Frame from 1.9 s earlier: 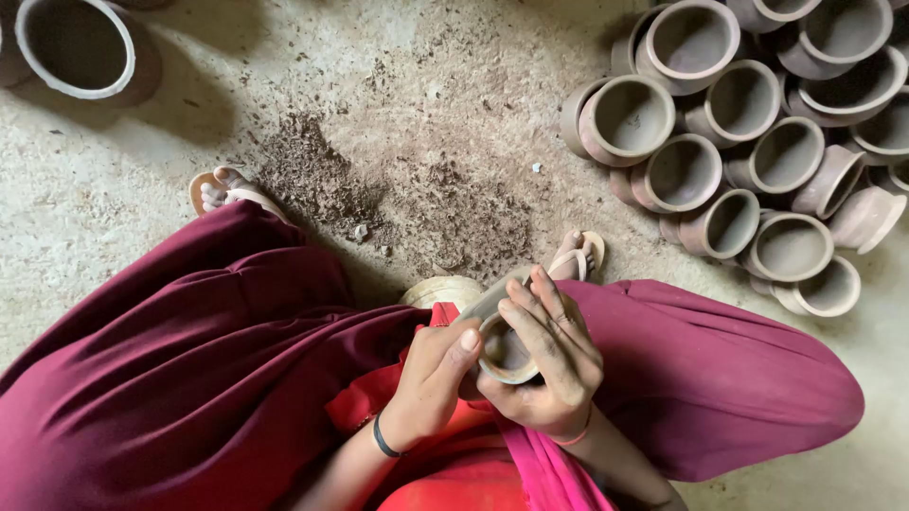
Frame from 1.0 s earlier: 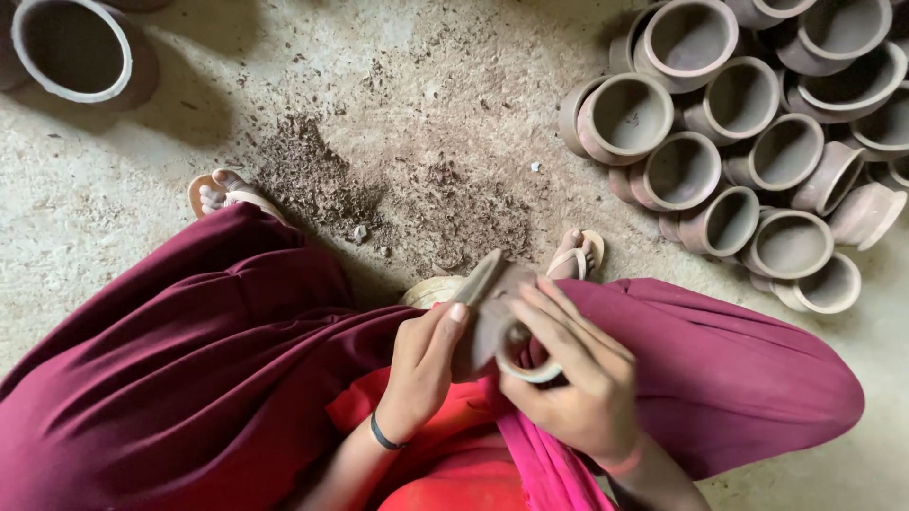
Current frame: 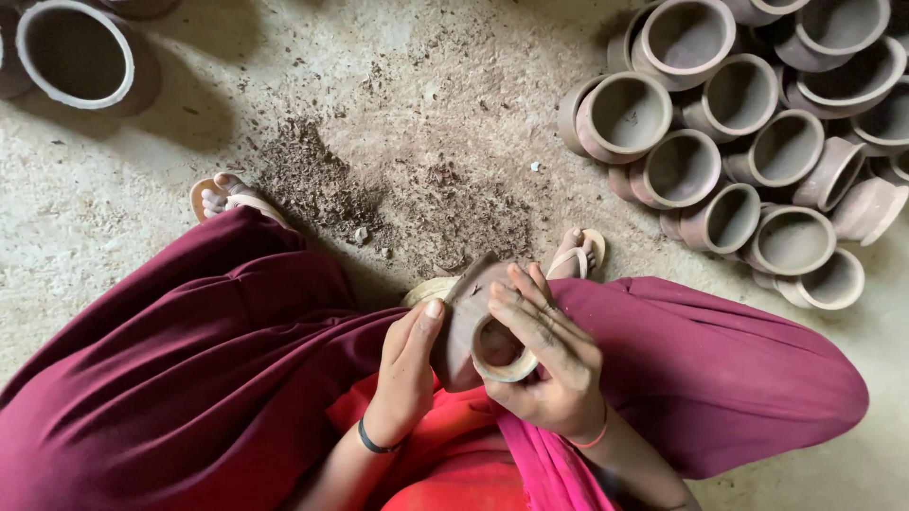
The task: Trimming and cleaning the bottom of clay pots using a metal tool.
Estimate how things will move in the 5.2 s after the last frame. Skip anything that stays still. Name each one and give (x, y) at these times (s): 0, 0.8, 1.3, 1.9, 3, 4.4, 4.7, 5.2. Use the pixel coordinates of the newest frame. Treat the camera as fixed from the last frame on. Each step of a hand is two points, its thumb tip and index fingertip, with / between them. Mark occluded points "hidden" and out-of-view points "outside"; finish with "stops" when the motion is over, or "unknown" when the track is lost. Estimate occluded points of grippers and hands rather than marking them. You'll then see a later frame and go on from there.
small clay pot: (480, 315) (462, 322) (457, 295) (453, 298) (482, 326) (492, 318) (488, 326) (494, 320)
metal ring scraping tool: (504, 348) (545, 363) (479, 357) (483, 356) (555, 378) (501, 357) (525, 369) (505, 359)
left hand: (435, 306)/(467, 303) (386, 296)/(429, 290) (397, 316)/(445, 285) (387, 293)/(432, 264) (421, 300)/(464, 275) (460, 338)/(503, 335) (459, 337)/(470, 374) (464, 337)/(492, 357)
right hand: (482, 366)/(500, 295) (527, 376)/(536, 319) (469, 359)/(497, 315) (470, 363)/(491, 313) (532, 386)/(555, 318) (482, 364)/(500, 308) (494, 371)/(514, 322) (484, 363)/(502, 310)

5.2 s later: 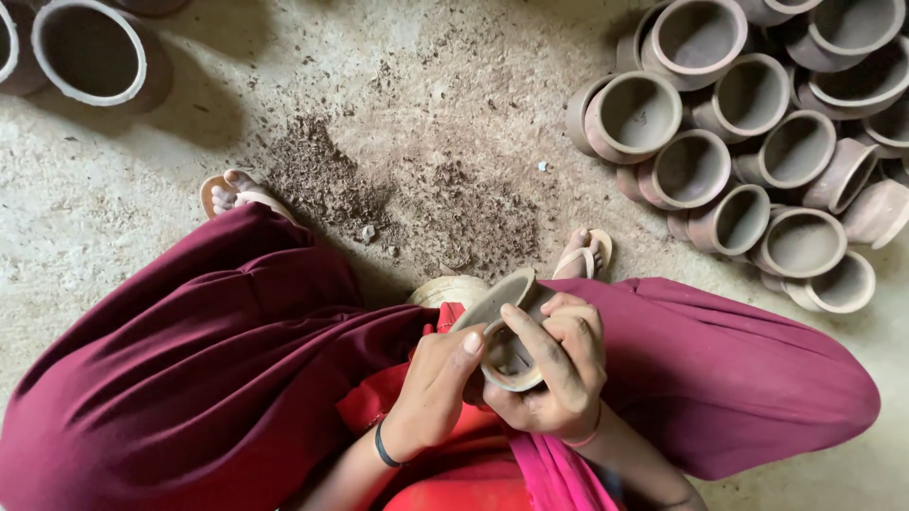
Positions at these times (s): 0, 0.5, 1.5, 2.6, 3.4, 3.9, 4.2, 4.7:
small clay pot: (503, 318) (504, 317) (509, 336) (498, 318) (496, 333) (496, 334) (475, 302) (470, 296)
metal ring scraping tool: (514, 356) (522, 359) (546, 383) (529, 376) (540, 376) (533, 377) (561, 376) (491, 352)
left hand: (472, 334)/(500, 355) (471, 334)/(495, 366) (484, 339)/(487, 368) (477, 331)/(471, 363) (451, 311)/(467, 342) (442, 308)/(476, 314) (395, 274)/(447, 253) (411, 312)/(450, 292)
right hand: (492, 360)/(512, 307) (496, 372)/(521, 309) (533, 389)/(542, 331) (512, 395)/(530, 324) (533, 389)/(544, 331) (519, 385)/(537, 338) (543, 390)/(579, 336) (474, 382)/(492, 313)

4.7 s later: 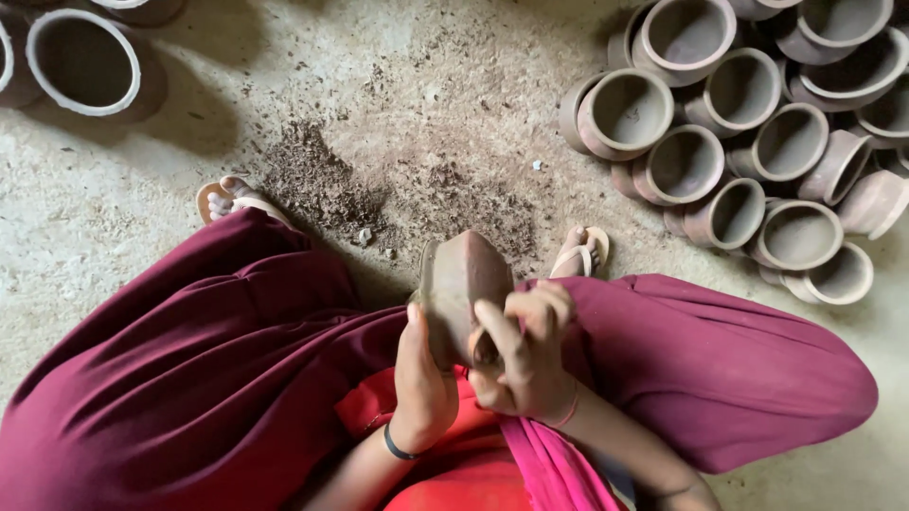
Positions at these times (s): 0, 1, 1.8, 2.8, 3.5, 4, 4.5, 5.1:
small clay pot: (466, 295) (482, 324) (490, 341) (476, 304) (454, 296) (433, 293) (449, 301) (436, 292)
metal ring scraping tool: (486, 349) (570, 311) (531, 341) (547, 302) (560, 260) (489, 256) (538, 260) (508, 291)
left hand: (408, 313)/(446, 291) (414, 294)/(459, 280) (442, 307)/(482, 312) (404, 305)/(446, 277) (408, 321)/(427, 271) (434, 339)/(427, 307) (381, 309)/(415, 277) (398, 330)/(407, 268)
right hand: (470, 380)/(485, 311) (553, 339)/(581, 281) (532, 367)/(512, 318) (545, 329)/(532, 276) (554, 283)/(563, 227) (483, 269)/(487, 226) (529, 279)/(534, 231) (504, 311)/(509, 254)

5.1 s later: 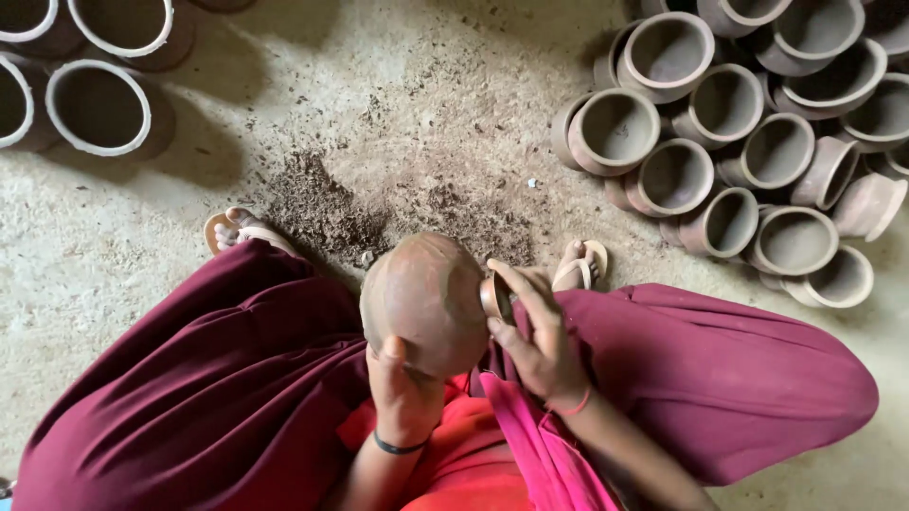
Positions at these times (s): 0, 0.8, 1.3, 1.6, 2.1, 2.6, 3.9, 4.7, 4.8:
small clay pot: (426, 305) (464, 329) (449, 318) (450, 322) (461, 304) (456, 308) (431, 306) (437, 330) (447, 334)
metal ring scraping tool: (496, 299) (535, 323) (505, 379) (486, 383) (465, 358) (484, 295) (488, 401) (534, 362) (503, 334)
left hand: (389, 345)/(398, 283) (378, 328)/(438, 303) (363, 335)/(420, 297) (368, 339)/(427, 299) (406, 327)/(444, 294) (420, 333)/(451, 313) (359, 317)/(389, 282) (359, 321)/(419, 276) (364, 328)/(419, 285)
right hand: (493, 320)/(495, 263) (530, 347)/(541, 279) (483, 410)/(503, 330) (466, 398)/(484, 333) (440, 375)/(431, 312) (472, 290)/(467, 236) (447, 436)/(471, 356) (510, 392)/(523, 315) (492, 382)/(506, 288)

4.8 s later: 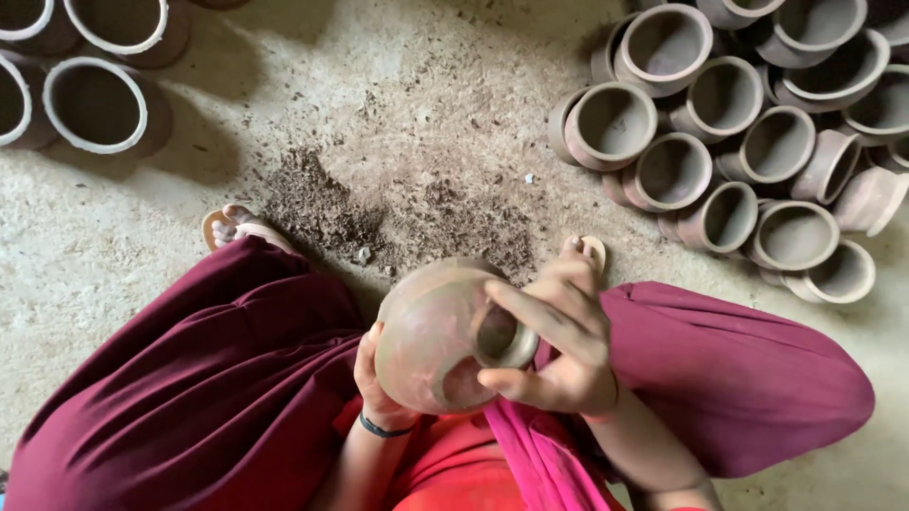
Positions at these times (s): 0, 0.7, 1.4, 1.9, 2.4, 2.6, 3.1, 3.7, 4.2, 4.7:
small clay pot: (449, 335) (438, 329) (436, 302) (454, 316) (466, 303) (450, 325) (456, 330) (457, 335) (466, 311) (488, 345)
metal ring scraping tool: (506, 336) (495, 274) (515, 311) (481, 310) (415, 430) (494, 298) (506, 319) (517, 330) (477, 433) (528, 341)
left hand: (365, 328)/(421, 284) (362, 318)/(408, 276) (370, 308)/(399, 276) (385, 346)/(434, 310) (405, 314)/(377, 338) (382, 321)/(432, 290) (388, 333)/(438, 304) (380, 315)/(437, 290) (379, 363)/(468, 319) (448, 391)/(479, 386)
right hand: (494, 385)/(509, 290) (486, 295)/(496, 214) (499, 345)/(514, 277) (495, 360)/(462, 280) (426, 471)/(391, 373) (477, 364)/(449, 279) (520, 365)/(494, 268) (526, 376)/(517, 272) (467, 460)/(482, 401) (531, 353)/(513, 279)

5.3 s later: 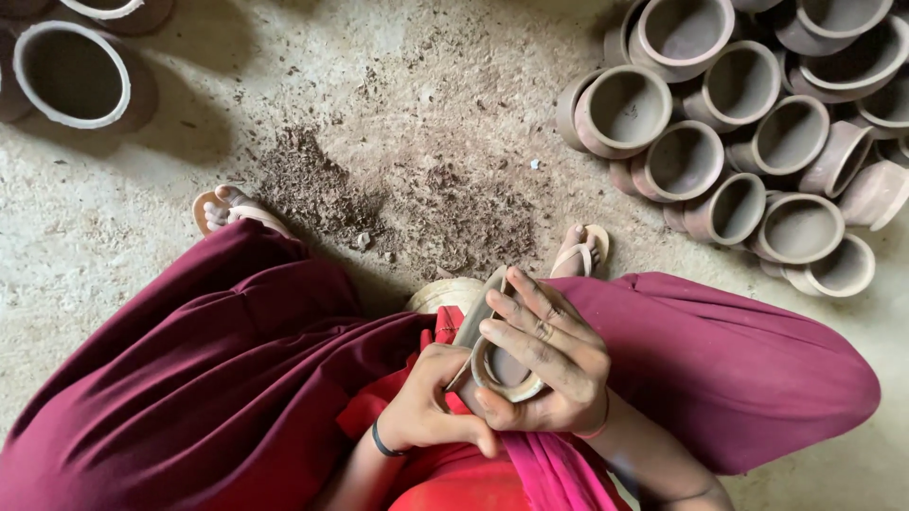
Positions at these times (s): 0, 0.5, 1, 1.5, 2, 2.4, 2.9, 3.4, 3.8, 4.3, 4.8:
small clay pot: (491, 341) (490, 340) (491, 339) (492, 346) (491, 350) (493, 355) (494, 353) (505, 355) (497, 345) (485, 334) (477, 322)
metal ring scraping tool: (508, 365) (510, 363) (505, 366) (519, 365) (527, 364) (529, 375) (531, 375) (551, 277) (551, 333) (523, 360) (538, 364)
left hand: (490, 447)/(492, 391) (498, 422)/(493, 396) (498, 424)/(494, 391) (510, 437)/(499, 409) (512, 444)/(490, 422) (510, 449)/(496, 421) (511, 446)/(495, 419) (487, 432)/(479, 411) (501, 382)/(495, 392) (511, 416)/(510, 367) (507, 403)/(506, 327)
right hand: (484, 384)/(495, 318) (485, 389)/(493, 316) (478, 397)/(489, 320) (495, 392)/(502, 314) (509, 395)/(513, 315) (512, 398)/(511, 326) (519, 396)/(514, 321) (595, 267)/(533, 258) (554, 371)/(543, 283) (509, 394)/(511, 319) (511, 391)/(511, 325)

